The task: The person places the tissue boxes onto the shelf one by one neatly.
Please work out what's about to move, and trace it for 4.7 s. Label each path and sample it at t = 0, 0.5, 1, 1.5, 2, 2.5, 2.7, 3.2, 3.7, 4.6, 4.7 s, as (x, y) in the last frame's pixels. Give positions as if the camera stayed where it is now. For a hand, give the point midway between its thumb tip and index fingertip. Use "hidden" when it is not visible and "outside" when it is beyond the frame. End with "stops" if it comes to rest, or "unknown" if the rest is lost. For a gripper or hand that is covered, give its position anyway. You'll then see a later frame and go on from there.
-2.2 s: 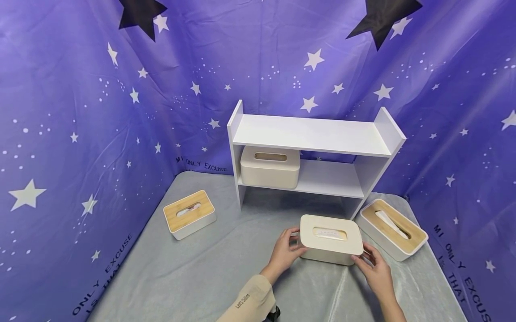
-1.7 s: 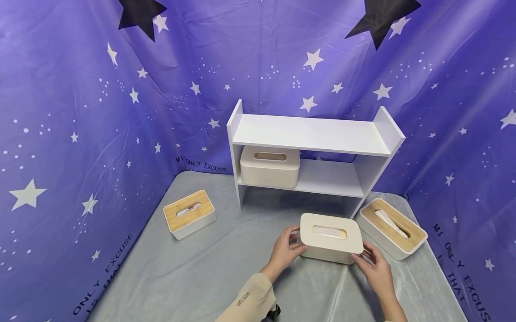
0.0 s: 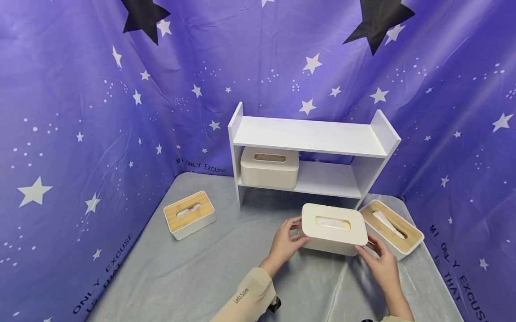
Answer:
cream tissue box: (333, 229) (336, 225) (336, 221) (337, 217) (339, 212) (339, 207) (339, 205) (339, 200) (338, 194) (336, 188) (336, 188)
left hand: (310, 228) (311, 226) (311, 222) (312, 219) (312, 215) (312, 209) (312, 207) (312, 202) (312, 195) stops
right hand: (367, 241) (370, 239) (372, 235) (372, 231) (374, 227) (375, 221) (376, 220) (375, 213) (374, 207) (371, 197) (371, 196)

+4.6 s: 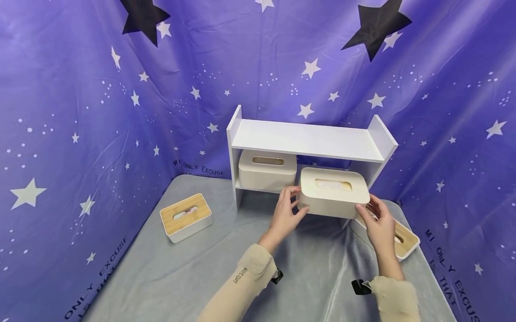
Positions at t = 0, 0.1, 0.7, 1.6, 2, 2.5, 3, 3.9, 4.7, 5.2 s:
cream tissue box: (334, 191) (334, 191) (332, 187) (330, 179) stops
left hand: (308, 199) (308, 198) (308, 198) (311, 199) (313, 200) (313, 200) (314, 204) (318, 214) (323, 227) (324, 233)
right hand: (369, 201) (369, 200) (368, 200) (358, 197) (356, 195) (354, 194) (351, 198) (349, 209) (352, 222) (361, 229)

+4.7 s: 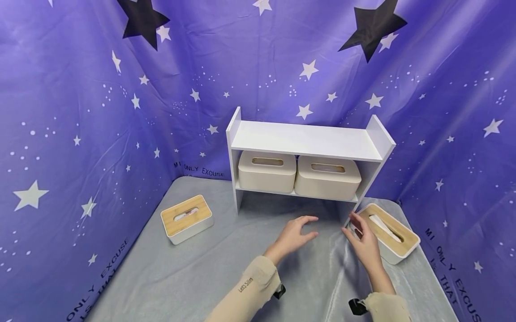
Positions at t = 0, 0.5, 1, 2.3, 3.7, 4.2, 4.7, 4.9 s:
left hand: (322, 227) (324, 233) (324, 237) (328, 239) (337, 237) (336, 238) (343, 238) (350, 234)
right hand: (352, 222) (361, 229) (377, 235) (410, 247) (413, 241) (410, 242) (412, 247) (412, 248)

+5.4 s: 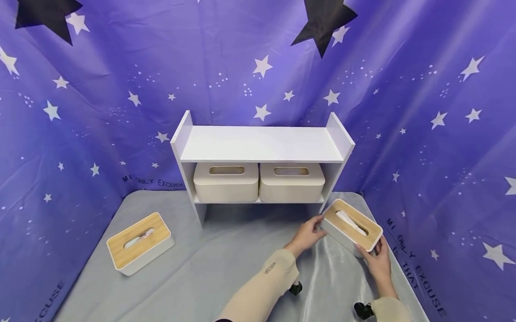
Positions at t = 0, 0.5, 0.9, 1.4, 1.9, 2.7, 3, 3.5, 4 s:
white tissue box with wooden lid: (351, 227) (353, 225) (353, 226) (352, 229) (352, 234) (353, 238) (353, 236) (352, 237) (348, 238)
left hand: (330, 225) (339, 225) (337, 226) (332, 229) (331, 235) (329, 235) (329, 231) (327, 232) (322, 234)
right hand: (376, 241) (376, 241) (377, 241) (379, 244) (379, 250) (383, 253) stops

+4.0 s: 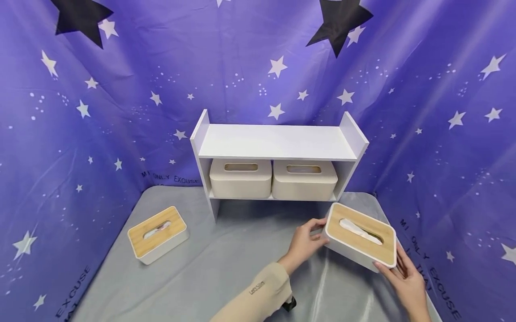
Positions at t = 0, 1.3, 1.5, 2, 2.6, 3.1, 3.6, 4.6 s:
white tissue box with wooden lid: (360, 237) (315, 225) (312, 224) (307, 221) (298, 214) (293, 203) (289, 192) (276, 168)
left hand: (333, 232) (287, 230) (283, 229) (276, 229) (264, 225) (257, 216) (253, 207) (237, 179)
right hand: (393, 255) (349, 236) (346, 235) (343, 233) (336, 226) (334, 214) (331, 202) (320, 173)

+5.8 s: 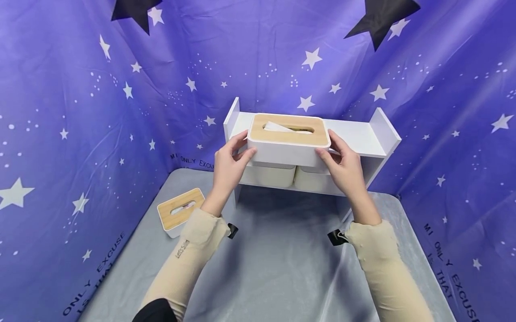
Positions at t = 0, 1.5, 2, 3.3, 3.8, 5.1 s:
white tissue box with wooden lid: (289, 139) (273, 124) (269, 122) stops
left hand: (256, 138) (256, 146) (257, 148) (241, 171) (223, 180) (181, 199)
right hand: (327, 139) (307, 123) (305, 121) (295, 150) (286, 157) (254, 177)

